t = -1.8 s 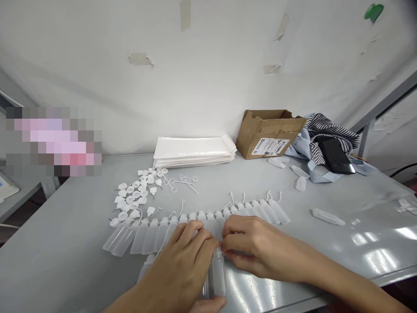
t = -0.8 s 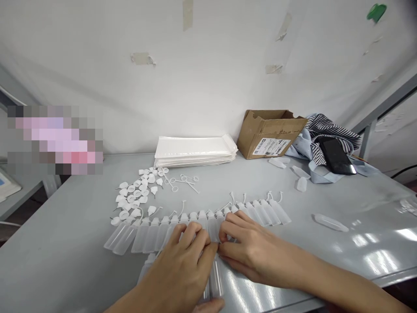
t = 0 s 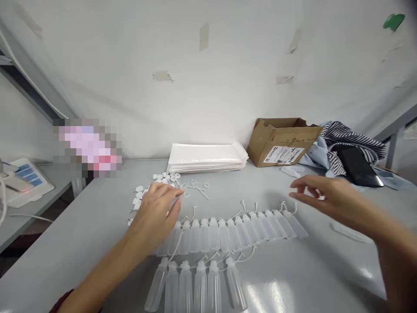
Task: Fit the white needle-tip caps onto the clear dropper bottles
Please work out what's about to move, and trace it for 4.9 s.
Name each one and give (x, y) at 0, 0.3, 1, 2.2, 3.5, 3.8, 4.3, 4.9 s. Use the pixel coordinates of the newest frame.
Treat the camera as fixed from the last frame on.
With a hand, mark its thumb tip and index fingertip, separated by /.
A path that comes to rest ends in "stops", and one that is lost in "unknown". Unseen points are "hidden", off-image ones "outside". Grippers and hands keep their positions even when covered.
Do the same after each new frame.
clear dropper bottle: (350, 233) (350, 233) (355, 240) (302, 188) (295, 180) (294, 181) (250, 217) (238, 233)
white cap tether with ring: hidden hidden hidden hidden (192, 188) (194, 191) (198, 189) (225, 205)
left hand: (181, 198)/(186, 197) (177, 200)/(189, 200) (180, 199)/(180, 205) (180, 200)/(179, 204) (188, 201)/(189, 202) (189, 200)/(191, 202) (197, 211)/(207, 213) (211, 232)/(226, 236)
right hand: (291, 194)/(291, 192) (316, 193)/(320, 197) (342, 224)/(342, 225) (288, 188)/(278, 183) (274, 179)/(270, 170) (276, 180)/(271, 171) (250, 224)/(244, 202) (241, 243)/(246, 229)

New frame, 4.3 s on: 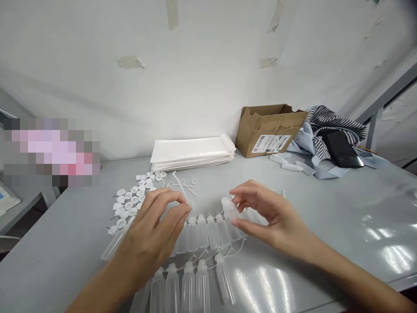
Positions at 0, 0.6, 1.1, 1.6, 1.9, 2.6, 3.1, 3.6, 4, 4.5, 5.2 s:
clear dropper bottle: (231, 214) (223, 230) (222, 233) (224, 234) (223, 234) (218, 241) (221, 268) (231, 235) (243, 215) (238, 228) (235, 231)
white cap tether with ring: (181, 188) (209, 202) (209, 206) (210, 208) (207, 207) (208, 206) (217, 203) (225, 200) (232, 198) (230, 200) (228, 229)
left hand: (181, 211)/(192, 211) (195, 232)/(210, 236) (191, 235)/(212, 240) (204, 239)/(209, 241) (207, 237)/(208, 229) (211, 234)/(209, 233) (219, 258)/(221, 247) (217, 251)/(222, 221) (217, 269)/(225, 260) (216, 277)/(223, 265) (240, 306)/(224, 266)
right hand: (236, 219)/(230, 196) (228, 239)/(232, 225) (229, 241)/(231, 232) (229, 242)/(233, 235) (229, 243)/(235, 238) (221, 260)/(224, 244) (223, 292)/(211, 249) (233, 249)/(223, 224) (245, 231)/(236, 203) (239, 249)/(227, 217) (234, 254)/(223, 221)

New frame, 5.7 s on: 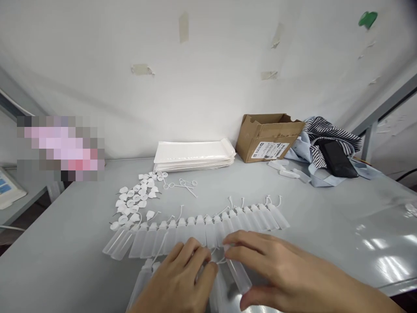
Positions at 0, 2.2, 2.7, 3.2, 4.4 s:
clear dropper bottle: (238, 272) (222, 274) hidden hidden (223, 277)
white cap tether with ring: (222, 251) (229, 247) hidden hidden (232, 249)
right hand: (242, 307)/(225, 260) (230, 283)/(218, 270) unknown

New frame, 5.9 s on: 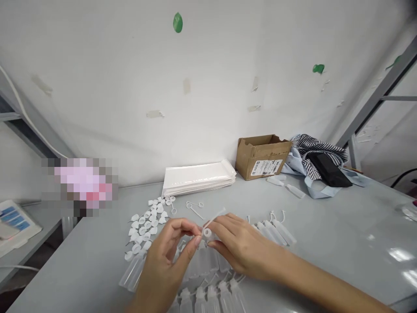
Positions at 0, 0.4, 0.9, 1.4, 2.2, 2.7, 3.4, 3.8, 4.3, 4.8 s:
clear dropper bottle: (211, 236) (213, 241) (211, 244) (211, 249) (209, 250) (210, 251) (210, 251) (210, 250) (213, 251) (213, 254)
white cap tether with ring: (214, 218) (212, 217) (214, 219) (200, 222) (194, 224) (190, 228) (198, 227) (200, 236) (208, 232) (218, 265)
left hand: (198, 233)/(196, 233) (199, 238)/(195, 238) (204, 240)/(201, 233) (206, 242)/(201, 242) (205, 236)/(198, 218) (204, 243)/(208, 250) (199, 248)/(205, 253) (203, 248)/(205, 254) (204, 249)/(207, 255) (206, 253)/(210, 253)
right hand: (211, 241)/(205, 234) (217, 250)/(208, 238) (216, 254)/(208, 243) (218, 258)/(207, 245) (215, 262)/(206, 245) (216, 259)/(209, 249) (214, 263)/(203, 248) (216, 259)/(205, 244) (215, 258)/(207, 242) (215, 259)/(204, 238)

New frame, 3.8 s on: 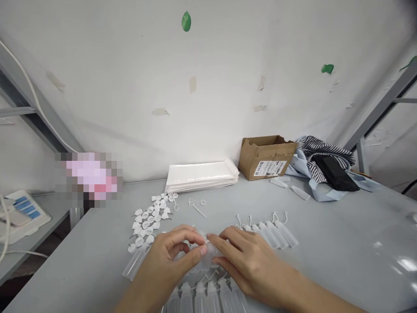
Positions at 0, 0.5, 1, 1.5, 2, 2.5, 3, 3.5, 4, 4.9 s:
clear dropper bottle: (212, 249) (214, 249) (216, 249) (222, 251) (223, 244) (232, 246) (245, 275) (248, 286) (252, 300) (249, 301)
white cap tether with ring: (201, 235) (210, 231) (221, 259) (228, 238) (234, 225) (241, 217) (256, 234) hidden hidden hidden
left hand: (205, 245)/(207, 251) (206, 245)/(209, 252) (208, 249)/(212, 250) (211, 250)/(216, 253) (214, 257)/(215, 228) (232, 254)/(234, 228) (243, 289)/(244, 252) (243, 303)/(244, 263) outside/(245, 284) outside/(240, 275)
right hand: (218, 257)/(207, 241) (216, 256)/(209, 240) (217, 257)/(206, 235) (216, 258)/(207, 235) (215, 249)/(219, 243) (223, 247)/(235, 239) (251, 236)/(249, 238) (255, 264)/(254, 274) (259, 274)/(260, 285) (255, 269)/(257, 282)

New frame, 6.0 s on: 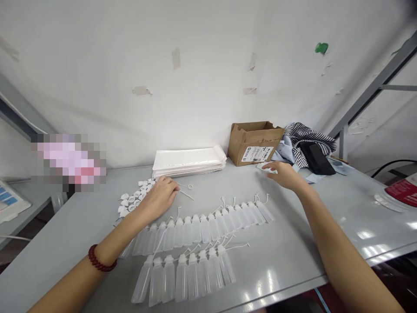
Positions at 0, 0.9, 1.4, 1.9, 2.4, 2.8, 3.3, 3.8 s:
clear dropper bottle: (265, 168) (251, 168) (224, 191) (208, 222) stops
white cap tether with ring: (185, 194) (180, 181) (205, 194) (210, 198) (209, 199) (210, 203) (216, 206) (218, 209)
left hand: (180, 192)/(178, 191) (169, 193)/(170, 197) (187, 207)/(193, 201) (193, 218)/(202, 210) (193, 212)/(201, 212) (195, 212)/(203, 213) (198, 216)/(209, 214) (197, 217)/(200, 207)
right hand: (265, 172)/(262, 170) (253, 167)/(254, 163) (227, 191)/(223, 186) (209, 225)/(203, 217) (206, 224)/(206, 211) (204, 222)/(205, 213) (202, 223)/(205, 216) (205, 224)/(200, 211)

